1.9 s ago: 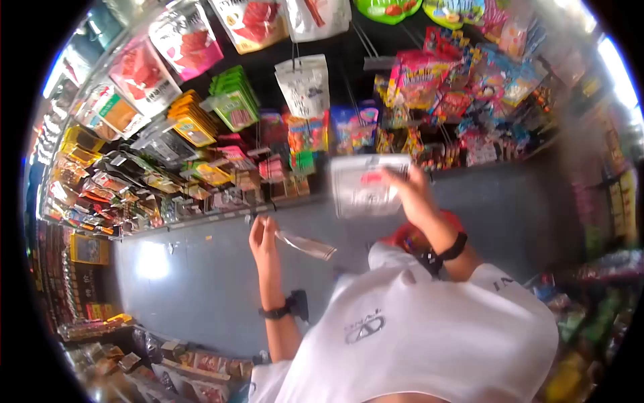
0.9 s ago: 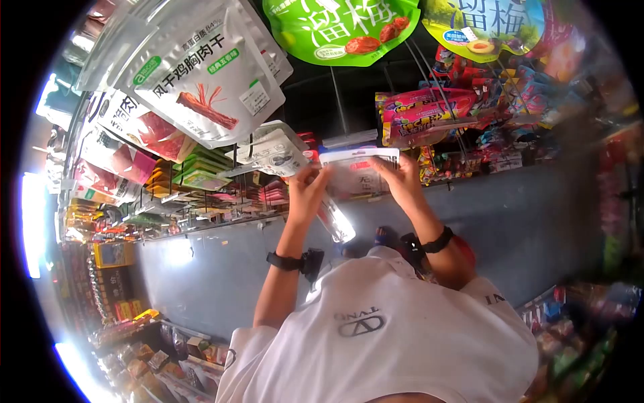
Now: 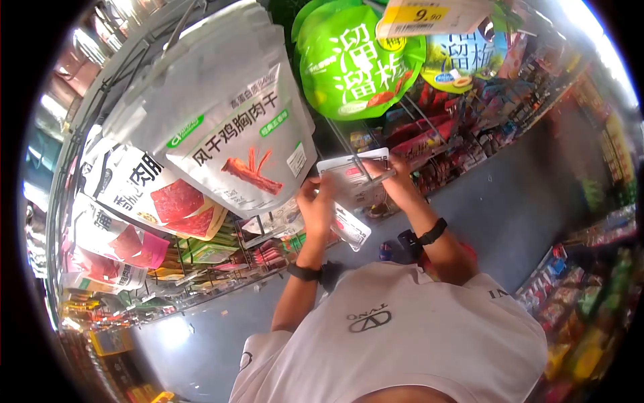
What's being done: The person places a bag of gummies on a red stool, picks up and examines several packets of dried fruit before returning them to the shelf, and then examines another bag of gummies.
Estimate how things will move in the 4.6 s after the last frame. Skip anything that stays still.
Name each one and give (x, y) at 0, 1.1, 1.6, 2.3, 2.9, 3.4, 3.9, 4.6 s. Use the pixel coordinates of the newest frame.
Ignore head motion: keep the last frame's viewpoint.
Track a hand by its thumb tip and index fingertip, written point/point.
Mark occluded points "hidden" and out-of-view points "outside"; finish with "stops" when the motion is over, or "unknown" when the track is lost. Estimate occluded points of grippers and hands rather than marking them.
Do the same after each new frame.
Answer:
silver dried fig packet: (354, 175) (320, 150) (322, 142) (326, 131) stops
silver dried fig packet: (348, 227) (356, 224) (354, 237) (384, 236) (403, 234) (413, 225) (445, 215) (449, 219)
left hand: (326, 174)/(328, 185) (338, 176)/(335, 184) (331, 193)/(331, 202) (369, 246)/(368, 242) (400, 259)/(396, 258) (410, 259)/(405, 253) (436, 245)/(431, 239) (433, 266)/(425, 262)
right hand: (365, 164)/(365, 160) (335, 125)/(334, 119) (379, 222)/(362, 210) (399, 240)/(391, 237) (425, 256)/(420, 248) (440, 240)/(438, 225) (450, 256)/(453, 236) (472, 240)/(454, 233)

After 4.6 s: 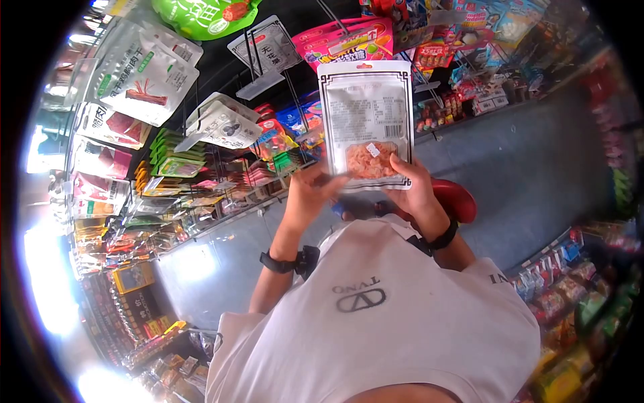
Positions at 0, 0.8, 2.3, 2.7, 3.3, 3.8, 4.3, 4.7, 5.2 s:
silver dried fig packet: (367, 126) (314, 140) (291, 102) (285, 93) (287, 76) (265, 68) (261, 58) stops
left hand: (344, 181)/(340, 177) (307, 165)/(310, 153) (255, 106)/(259, 100) (248, 90)/(253, 91) (250, 64)/(248, 68) (251, 68)/(243, 67) (292, 192)/(291, 177) (279, 354)/(273, 330) outside
right hand: (395, 155)/(378, 146) (347, 168)/(349, 137) (290, 88)/(291, 82) (276, 76)/(280, 72) (308, 110)/(317, 103) (362, 135)/(363, 126) (470, 187)/(472, 171) outside outside

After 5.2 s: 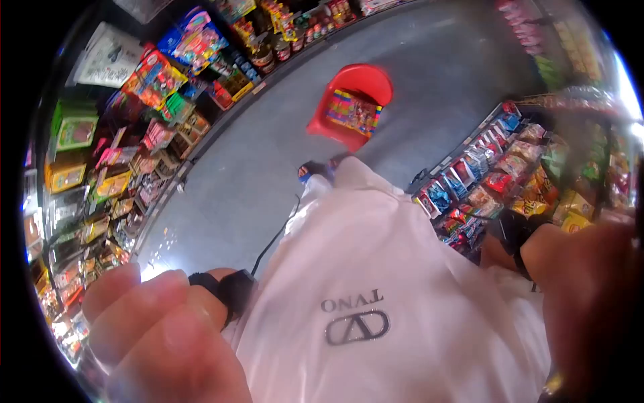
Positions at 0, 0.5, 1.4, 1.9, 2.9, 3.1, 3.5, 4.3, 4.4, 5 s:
left hand: (164, 334)/(163, 289) (600, 225)/(598, 211) (508, 5)/outside unknown

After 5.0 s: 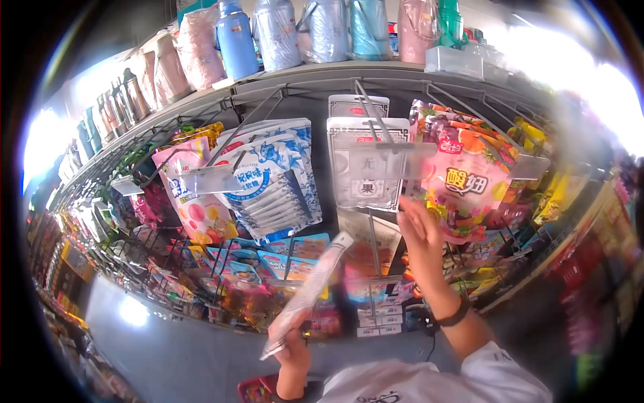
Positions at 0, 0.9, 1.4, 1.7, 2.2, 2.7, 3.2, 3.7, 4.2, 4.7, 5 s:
silver dried fig packet: (307, 294) (301, 285) (354, 295) (385, 350) (394, 335) (317, 342) (314, 343) (355, 358) (297, 370) (271, 375) outside
silver dried fig packet: (367, 166) (373, 217) (440, 304) (437, 324) (422, 344) (431, 347) (421, 348) (398, 368) (330, 374) (338, 392) outside
left hand: (291, 324)/(298, 311) (295, 323)/(288, 306) (369, 341)/(361, 327) (415, 359)/(408, 341) (410, 374)/(387, 351) (336, 383)/(322, 364) (331, 384)/(317, 364) (362, 401)/(351, 374) (282, 397)/(269, 381) outside/(279, 401) outside
right hand: (399, 222)/(401, 208) (413, 256)/(414, 239) (457, 313)/(460, 299) (448, 320)/(458, 302) (426, 394)/(418, 345) (426, 359)/(417, 343) (427, 353)/(419, 345) (394, 376)/(378, 367) (320, 393)/(321, 379) (352, 395)/(351, 383) outside

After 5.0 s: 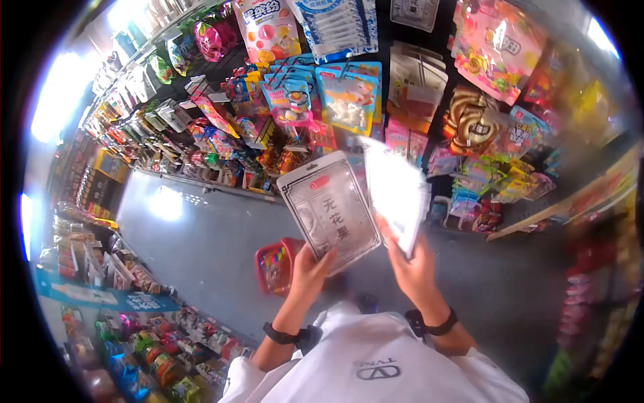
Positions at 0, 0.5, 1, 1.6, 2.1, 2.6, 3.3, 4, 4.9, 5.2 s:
silver dried fig packet: (329, 214) (269, 236) (181, 313) (155, 311) (141, 261) (138, 229) (102, 238) (112, 203) (158, 144) (161, 143)
silver dried fig packet: (394, 196) (305, 260) (239, 306) (185, 290) (171, 231) (172, 220) (113, 221) (132, 196) (166, 148) (172, 130)
left hand: (334, 251)/(332, 238) (321, 305)/(309, 280) (225, 337)/(218, 322) (179, 330)/(175, 318) (153, 282)/(157, 277) (145, 249)/(149, 243) (110, 244)/(113, 246) (120, 208)/(123, 209) (159, 151)/(160, 157) (164, 152)/(167, 154)
right hand: (390, 244)/(395, 225) (339, 315)/(338, 288) (261, 324)/(267, 315) (194, 309)/(201, 302) (181, 246)/(187, 241) (176, 228)/(178, 229) (115, 221)/(114, 222) (132, 191)/(134, 193) (164, 147)/(168, 148) (164, 140)/(169, 141)

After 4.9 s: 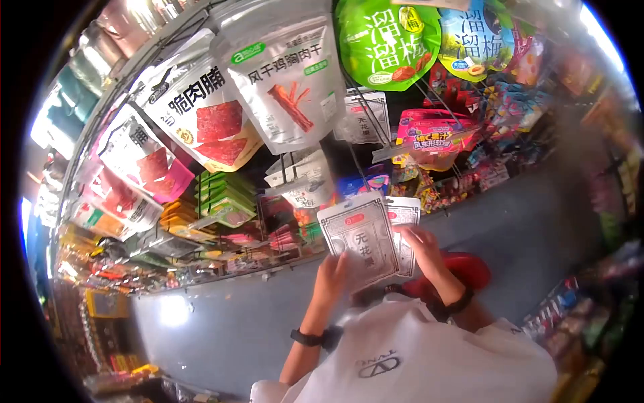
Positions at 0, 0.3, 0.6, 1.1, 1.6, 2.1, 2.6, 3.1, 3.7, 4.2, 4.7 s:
silver dried fig packet: (358, 242) (367, 235) (374, 213) (394, 165) (391, 165) (384, 149) (371, 133) (367, 124) stops
silver dried fig packet: (404, 234) (394, 195) (392, 180) (391, 143) (386, 145) (385, 129) (409, 150) (422, 169) (408, 183) (376, 178) (381, 185)
left hand: (345, 256)/(344, 265) (351, 250)/(351, 251) (359, 222)/(358, 212) (369, 170)/(368, 167) (368, 172)/(368, 166) (362, 154)/(361, 153) (350, 133)/(349, 135) (346, 125)/(340, 124) (396, 199)/(391, 187) (382, 202)/(379, 199) (391, 218)/(385, 204)
right hand: (405, 233)/(398, 232) (389, 222)/(393, 219) (397, 204)/(398, 204) (406, 160)/(408, 161) (402, 162)/(403, 160) (399, 148)/(401, 149) (409, 168)/(408, 160) (433, 175)/(432, 172) (423, 183)/(423, 178) (404, 195)/(401, 177) (402, 206)/(401, 198)

